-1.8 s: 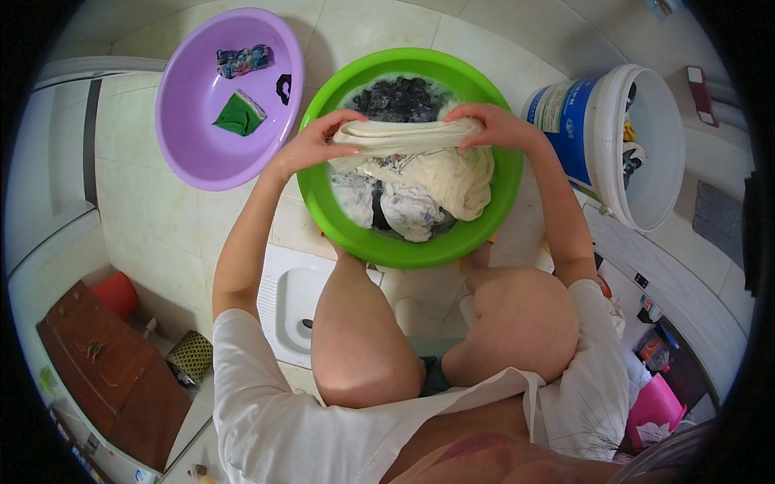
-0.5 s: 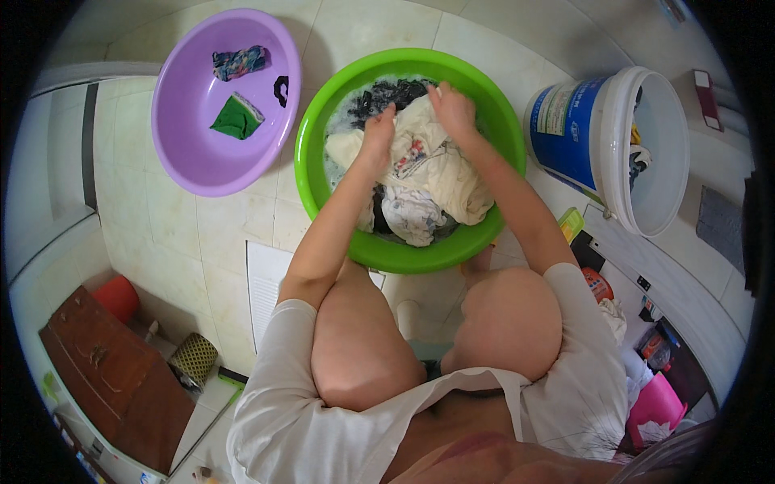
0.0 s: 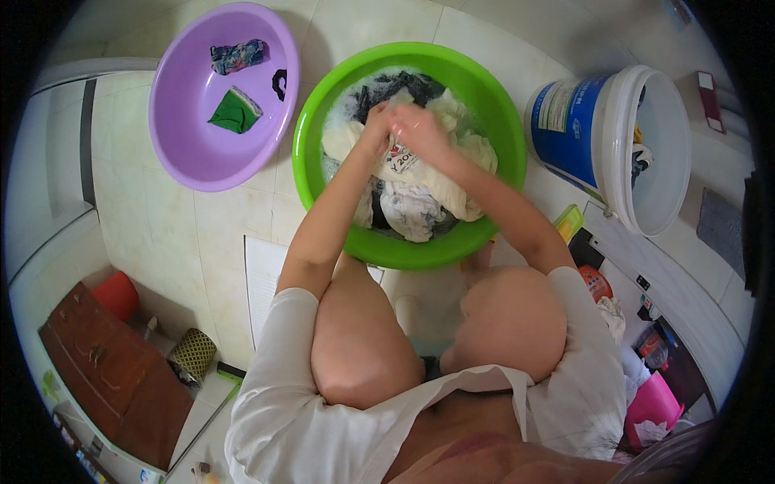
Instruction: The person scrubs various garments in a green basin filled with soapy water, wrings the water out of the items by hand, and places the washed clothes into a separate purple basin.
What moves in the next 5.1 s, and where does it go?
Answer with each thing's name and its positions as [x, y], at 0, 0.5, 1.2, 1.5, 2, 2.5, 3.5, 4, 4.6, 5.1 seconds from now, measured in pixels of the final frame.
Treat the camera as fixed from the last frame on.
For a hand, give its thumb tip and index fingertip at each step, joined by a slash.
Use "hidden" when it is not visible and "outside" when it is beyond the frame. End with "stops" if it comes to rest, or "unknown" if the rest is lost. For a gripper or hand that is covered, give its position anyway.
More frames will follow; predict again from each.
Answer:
cream T-shirt with cartoon print: [426, 155] [426, 144] [479, 146] [434, 141] [432, 151] [440, 154] [423, 142] [420, 143] [437, 152] [428, 158]
left hand: [396, 101]/[402, 102] [403, 63]/[407, 65] [421, 129]/[426, 119] [359, 89]/[381, 94] [388, 105]/[400, 108] [417, 136]/[418, 115] [388, 115]/[372, 102] [373, 120]/[372, 111] [396, 114]/[418, 115] [380, 134]/[365, 131]
right hand: [393, 127]/[398, 120] [420, 107]/[424, 94] [516, 114]/[502, 108] [492, 124]/[499, 117] [443, 131]/[450, 137] [459, 112]/[458, 119] [422, 117]/[441, 105] [435, 111]/[443, 105] [422, 109]/[426, 108] [390, 121]/[401, 112]

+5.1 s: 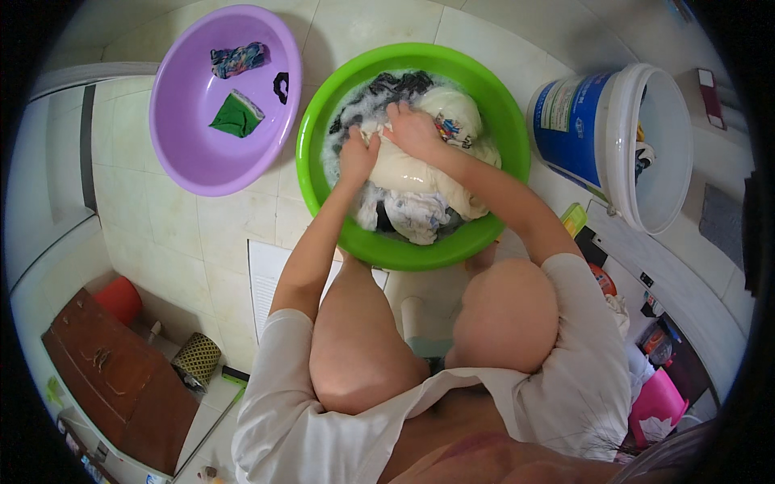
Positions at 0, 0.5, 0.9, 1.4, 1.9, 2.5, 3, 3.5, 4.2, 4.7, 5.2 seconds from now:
cream T-shirt with cartoon print: [426, 160] [433, 147] [437, 143] [423, 160] [420, 152] [431, 150] [432, 156] [454, 167] [407, 96] [371, 103] [332, 84]
left hand: [378, 137]/[362, 135] [357, 118]/[377, 114] [363, 121]/[373, 120] [389, 149]/[379, 141] [391, 141]/[383, 126] [392, 102]/[414, 105] [402, 130]/[390, 125] [430, 131]/[428, 116] outside [242, 4]/[278, 6] unknown
right hand: [388, 124]/[398, 115] [345, 171]/[347, 159] [346, 164]/[350, 156] [450, 145]/[459, 132] [427, 116]/[439, 107] [377, 177]/[379, 165] [436, 106]/[445, 99] [423, 116]/[424, 112] [449, 134]/[435, 123] [492, 112]/[478, 106] [410, 109]/[371, 119]

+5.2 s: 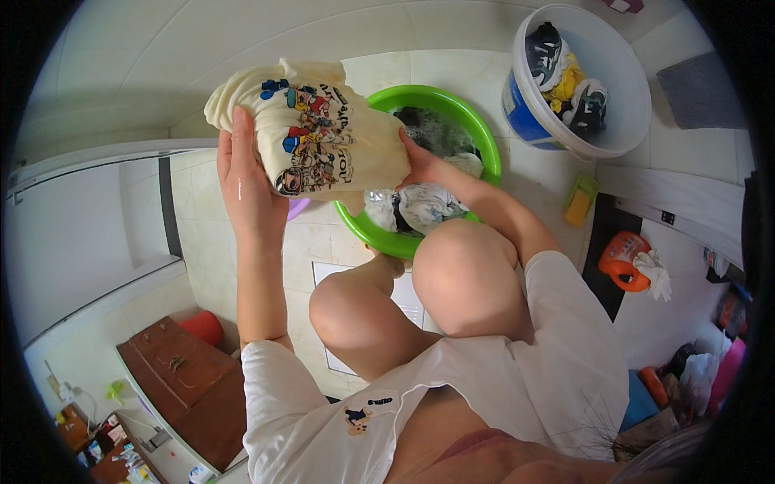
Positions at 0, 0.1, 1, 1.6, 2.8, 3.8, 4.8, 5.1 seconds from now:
cream T-shirt with cartoon print: [317, 131] [318, 136] [407, 156] [370, 158] [378, 152] [385, 150] [380, 155] [401, 150]
left hand: [234, 112]/[260, 98] [238, 118]/[260, 104] [374, 172]/[366, 165] [405, 169]/[397, 164] [399, 136]/[413, 137] [397, 132]/[413, 138] [402, 139]/[415, 140] [425, 135]/[437, 131]
right hand: [398, 135]/[378, 151] [398, 128]/[378, 137] [444, 139]/[441, 123] [380, 173]/[387, 164] [392, 172]/[389, 161] [416, 149]/[425, 136] [401, 164]/[406, 152] [425, 135]/[432, 130]

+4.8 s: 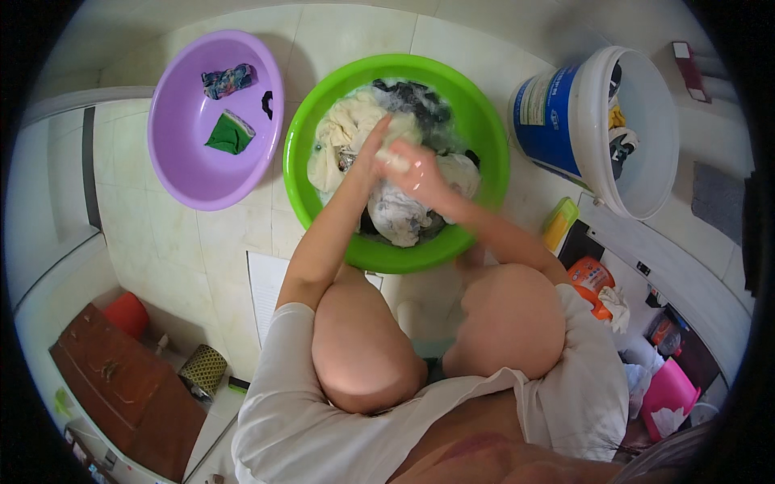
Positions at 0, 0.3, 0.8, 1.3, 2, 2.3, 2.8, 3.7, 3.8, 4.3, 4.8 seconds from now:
cream T-shirt with cartoon print: [356, 136] [381, 132] [360, 133] [373, 133] [368, 134] [355, 135] [374, 131] [374, 136] [376, 136] [429, 140] [390, 142]
left hand: [385, 119]/[401, 122] [415, 119]/[431, 118] [396, 123]/[402, 133] [385, 117]/[404, 123] [398, 119]/[416, 132] [396, 129]/[411, 130] [408, 118]/[419, 128] [396, 120]/[411, 129] [410, 128]/[410, 132] [383, 197]/[386, 179] [400, 152]/[390, 124]
right hand: [387, 156]/[394, 140] [419, 121]/[428, 117] [437, 129]/[448, 131] [367, 186]/[371, 171] [426, 129]/[432, 123] [376, 173]/[382, 169] [436, 122]/[444, 127] [422, 133]/[426, 133] [434, 116]/[435, 121] [468, 123]/[457, 122] [417, 125]/[436, 107]

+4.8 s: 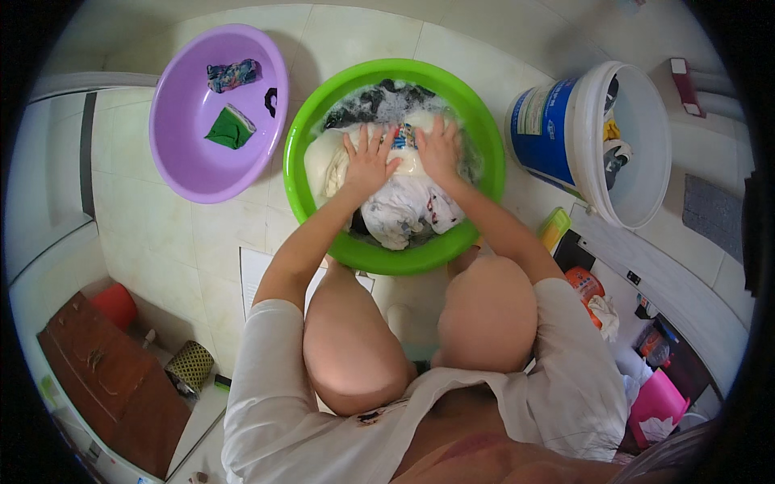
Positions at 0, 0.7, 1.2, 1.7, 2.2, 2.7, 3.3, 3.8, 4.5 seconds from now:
left hand: [399, 159]/[392, 130] [383, 149]/[385, 141] [419, 154]/[416, 127] [398, 157]/[399, 137] [335, 163]/[341, 145] [377, 164]/[378, 148] [377, 170]/[380, 155] [377, 162]/[377, 144] [344, 103]/[337, 135]
right hand: [417, 134]/[436, 117] [428, 129]/[435, 112] [425, 147]/[440, 126] [430, 136]/[442, 128] [463, 159]/[466, 143] [406, 151]/[407, 132] [410, 154]/[405, 134] [422, 139]/[418, 124] [412, 114]/[391, 93]

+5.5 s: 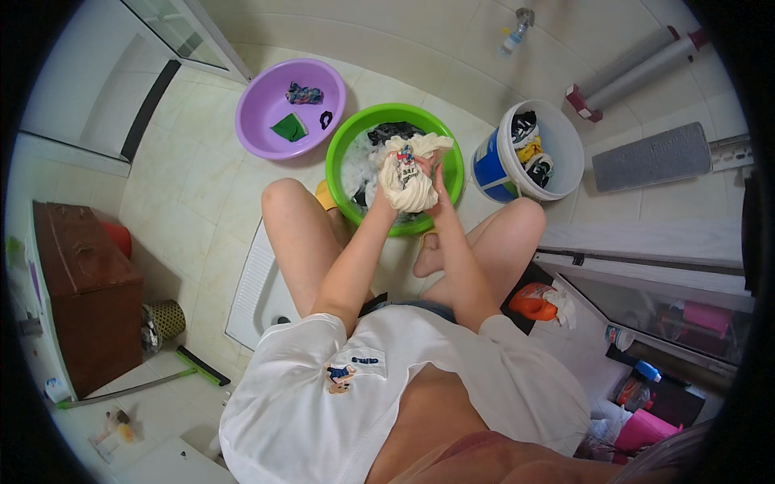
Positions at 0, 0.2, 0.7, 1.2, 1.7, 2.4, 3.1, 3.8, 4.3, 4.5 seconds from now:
cream T-shirt with cartoon print: [409, 172] [404, 182] [411, 176] [404, 175] [416, 170] [401, 176] [391, 144] [408, 134] [421, 174] [411, 174]
left hand: [394, 151]/[430, 150] [387, 168]/[424, 165] [432, 167]/[423, 153] [409, 155]/[406, 151] [397, 134]/[426, 139] [414, 164]/[402, 152] [392, 138]/[426, 146] [393, 104]/[385, 104] [425, 151]/[426, 146] [415, 151]/[414, 146]
right hand: [436, 157]/[415, 159] [441, 158]/[417, 153] [394, 142]/[395, 143] [393, 134]/[390, 129] [432, 106]/[413, 107] [385, 139]/[386, 130] [360, 120]/[368, 103] [416, 112]/[406, 114] [405, 149]/[397, 155] [398, 146]/[391, 154]

